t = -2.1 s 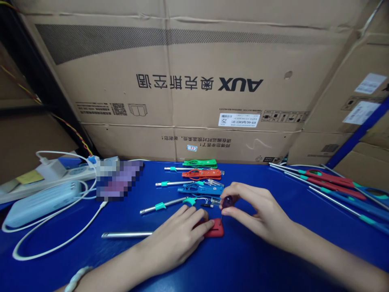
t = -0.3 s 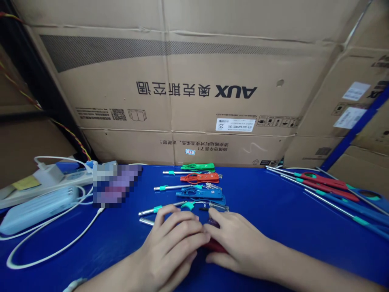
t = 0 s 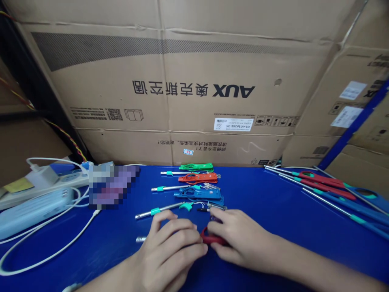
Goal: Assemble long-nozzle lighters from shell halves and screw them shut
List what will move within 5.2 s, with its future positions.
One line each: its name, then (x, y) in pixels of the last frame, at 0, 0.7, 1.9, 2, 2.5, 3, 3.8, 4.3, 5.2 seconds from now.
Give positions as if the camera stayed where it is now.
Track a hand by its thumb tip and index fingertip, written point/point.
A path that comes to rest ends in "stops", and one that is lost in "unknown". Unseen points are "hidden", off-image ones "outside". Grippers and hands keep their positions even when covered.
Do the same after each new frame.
red long-nozzle lighter: (208, 238) (279, 196) hidden hidden (281, 196) stops
small purple-handled screwdriver: hidden hidden (244, 172) (244, 173) (248, 185) stops
blue lighter shell half: (198, 193) (198, 193) (198, 193) (198, 193) (198, 193) (203, 187) (199, 200) stops
blue lighter shell half: (204, 200) (204, 200) (204, 200) (204, 200) (204, 200) (208, 198) (208, 220) stops
metal nozzle tube with wired igniter: (167, 208) (167, 208) (167, 208) (167, 208) (167, 208) (163, 210) (161, 218) stops
left hand: (188, 249)/(208, 251) (191, 251)/(208, 250) (191, 238)/(204, 241) (190, 228)/(202, 232) (194, 227)/(205, 209) (196, 231)/(206, 205) (195, 233)/(206, 231) (193, 228)/(200, 228) (195, 228)/(199, 227)
right hand: (214, 243)/(214, 240) (257, 186)/(262, 183) (253, 195)/(240, 198) (249, 195)/(239, 198) (216, 199)/(210, 188) (220, 190)/(217, 185) (217, 204)/(214, 199) (219, 201)/(216, 200) (215, 210)/(208, 209)

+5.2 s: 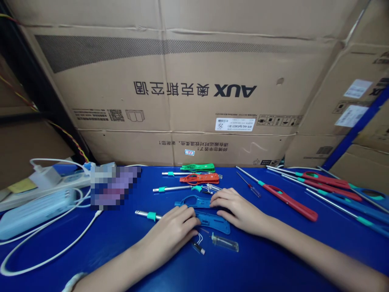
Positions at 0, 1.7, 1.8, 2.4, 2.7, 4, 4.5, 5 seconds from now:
metal nozzle tube with wired igniter: (161, 218) (177, 230) (178, 232) (183, 234) stops
clear gas tank: (225, 242) hidden hidden (231, 205) (228, 191) (224, 209) (217, 223) (220, 233)
left hand: (197, 230)/(201, 228) (170, 229)/(181, 233) (172, 229)/(183, 237) (198, 210)/(202, 213) (218, 202)/(217, 207) (206, 212)/(201, 214) (204, 213)/(202, 214) (212, 226)/(204, 223)

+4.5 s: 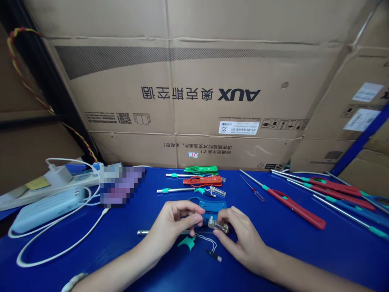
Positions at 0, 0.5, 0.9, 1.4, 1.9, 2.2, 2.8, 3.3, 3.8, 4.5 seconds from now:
metal nozzle tube with wired igniter: (173, 233) (173, 233) (173, 233) (173, 233) (163, 231) (161, 231) stops
clear gas tank: (219, 225) (222, 237) (220, 243) (223, 239) (218, 234) (219, 233) (217, 237) (215, 241) (216, 238) (231, 210)
left hand: (206, 216)/(204, 216) (214, 228)/(207, 225) (217, 238)/(209, 236) (213, 231)/(210, 249) (210, 229)/(206, 245) (208, 229)/(204, 245) (206, 236)/(204, 251) (205, 240)/(203, 254) (211, 237)/(205, 256) (203, 231)/(210, 235)
right hand: (216, 229)/(218, 228) (219, 235)/(213, 230) (221, 240)/(214, 246) (219, 238)/(216, 237) (217, 236)/(212, 238) (217, 235)/(212, 236) (215, 239)/(213, 241) (212, 240)/(213, 246) (216, 241)/(212, 239) (226, 209)/(225, 213)

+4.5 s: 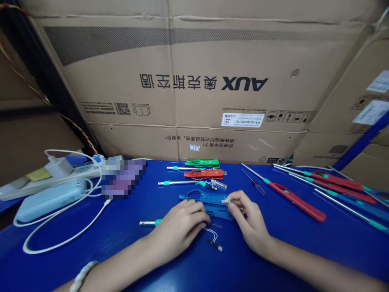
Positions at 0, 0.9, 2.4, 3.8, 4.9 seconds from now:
clear gas tank: (233, 204) (228, 218) (222, 221) stops
left hand: (204, 223)/(211, 227) (209, 214)/(212, 221) (209, 217)/(211, 227) (208, 219)/(208, 231) (208, 215)/(207, 226)
right hand: (228, 202)/(226, 206) (226, 219)/(220, 218) (221, 223)/(218, 225) (218, 227)/(217, 230) (218, 224)/(217, 226)

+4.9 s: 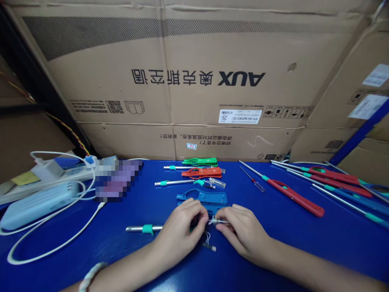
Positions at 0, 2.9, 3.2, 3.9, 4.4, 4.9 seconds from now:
metal nozzle tube with wired igniter: (158, 229) (163, 228) (177, 228) (178, 214) (180, 210) (180, 211)
clear gas tank: (221, 221) (224, 221) (224, 219) (226, 207) (224, 206) (223, 210)
left hand: (207, 215)/(207, 226) (209, 254)/(217, 268) (178, 223)/(187, 223) (178, 215)/(193, 217) (179, 208)/(191, 212) (180, 209)/(191, 213)
right hand: (218, 224)/(217, 225) (225, 223)/(222, 225) (225, 222)/(222, 224) (224, 209)/(220, 205) (223, 207)/(219, 206) (225, 210)/(218, 211)

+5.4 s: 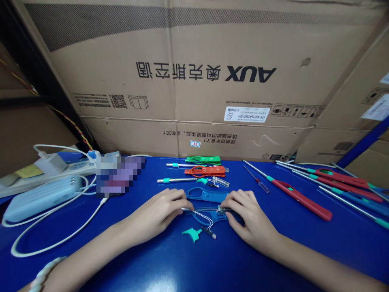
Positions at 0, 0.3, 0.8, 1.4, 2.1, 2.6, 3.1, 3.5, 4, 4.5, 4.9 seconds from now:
metal nozzle tube with wired igniter: (183, 209) (183, 211) (184, 210) (185, 214) (171, 216) (170, 216) (161, 216) (161, 216) (161, 217) (157, 222) (159, 218)
clear gas tank: (227, 209) (227, 210) (226, 212) (227, 214) (227, 215) hidden hidden hidden (222, 216) (222, 216) hidden
left hand: (183, 208)/(195, 212) (185, 210)/(196, 212) (186, 209)/(196, 213) (186, 213)/(193, 221) (184, 217)/(205, 218) (180, 216)/(205, 215) (178, 221)/(204, 216) (177, 220)/(200, 218) (184, 216)/(205, 215) (191, 215)/(206, 218) (190, 217)/(208, 220)
right hand: (228, 210)/(221, 212) (229, 210)/(222, 213) (229, 213)/(222, 215) (229, 214)/(225, 222) (228, 217)/(214, 214) (230, 216)/(213, 215) (230, 216)/(213, 215) (230, 216)/(213, 215) (228, 222)/(223, 223) (221, 237)/(219, 242) (224, 225)/(219, 228)

